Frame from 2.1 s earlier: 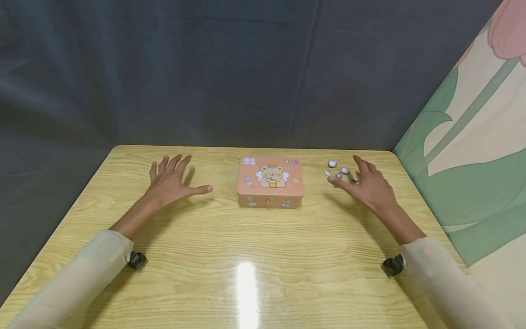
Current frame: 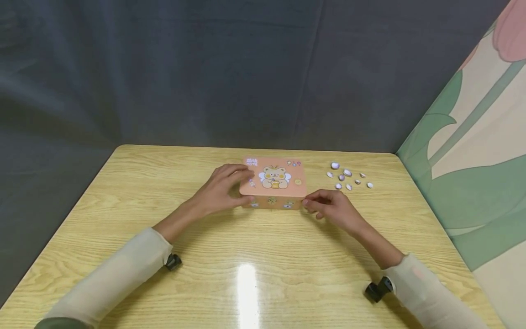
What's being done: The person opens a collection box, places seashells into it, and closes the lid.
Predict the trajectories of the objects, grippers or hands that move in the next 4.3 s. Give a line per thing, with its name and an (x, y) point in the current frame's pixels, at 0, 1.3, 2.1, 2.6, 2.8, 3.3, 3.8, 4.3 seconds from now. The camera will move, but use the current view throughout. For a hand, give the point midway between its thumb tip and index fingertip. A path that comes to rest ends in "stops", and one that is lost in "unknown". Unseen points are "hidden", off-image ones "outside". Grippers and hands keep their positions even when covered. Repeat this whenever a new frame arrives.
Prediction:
left hand: (259, 187) (263, 190) (263, 188) (263, 183) (263, 183) (261, 175) (257, 162) (250, 145)
right hand: (311, 203) (286, 211) (286, 211) (289, 207) (302, 203) (317, 176) (313, 163) (314, 151)

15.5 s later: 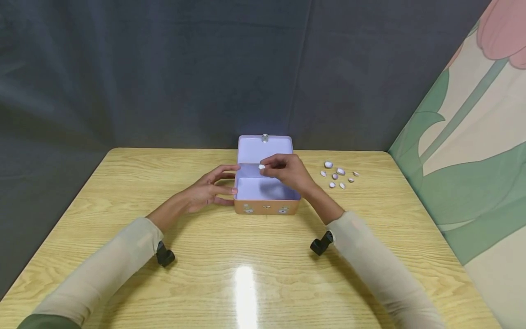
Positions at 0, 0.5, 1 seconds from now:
small round white seashell: (262, 167) (272, 189) (272, 189)
right hand: (267, 169) (265, 169) (282, 165)

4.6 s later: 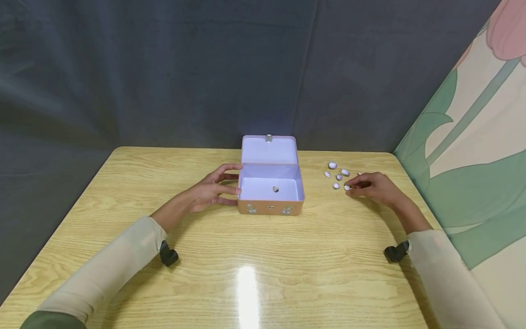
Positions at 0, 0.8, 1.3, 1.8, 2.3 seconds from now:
small oval white seashell: (347, 187) (345, 178) (337, 175) (327, 172) (314, 168)
right hand: (352, 190) (353, 179) (345, 176) (333, 174) (320, 169)

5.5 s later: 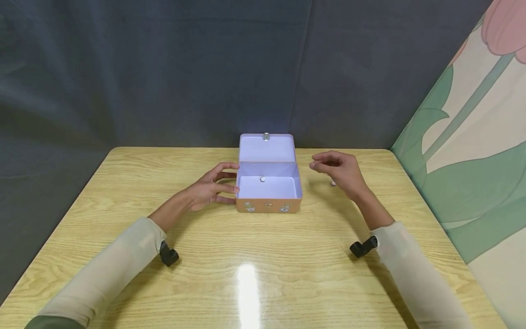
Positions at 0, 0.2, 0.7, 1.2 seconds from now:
right hand: (319, 162) (326, 164) (340, 168) (345, 177)

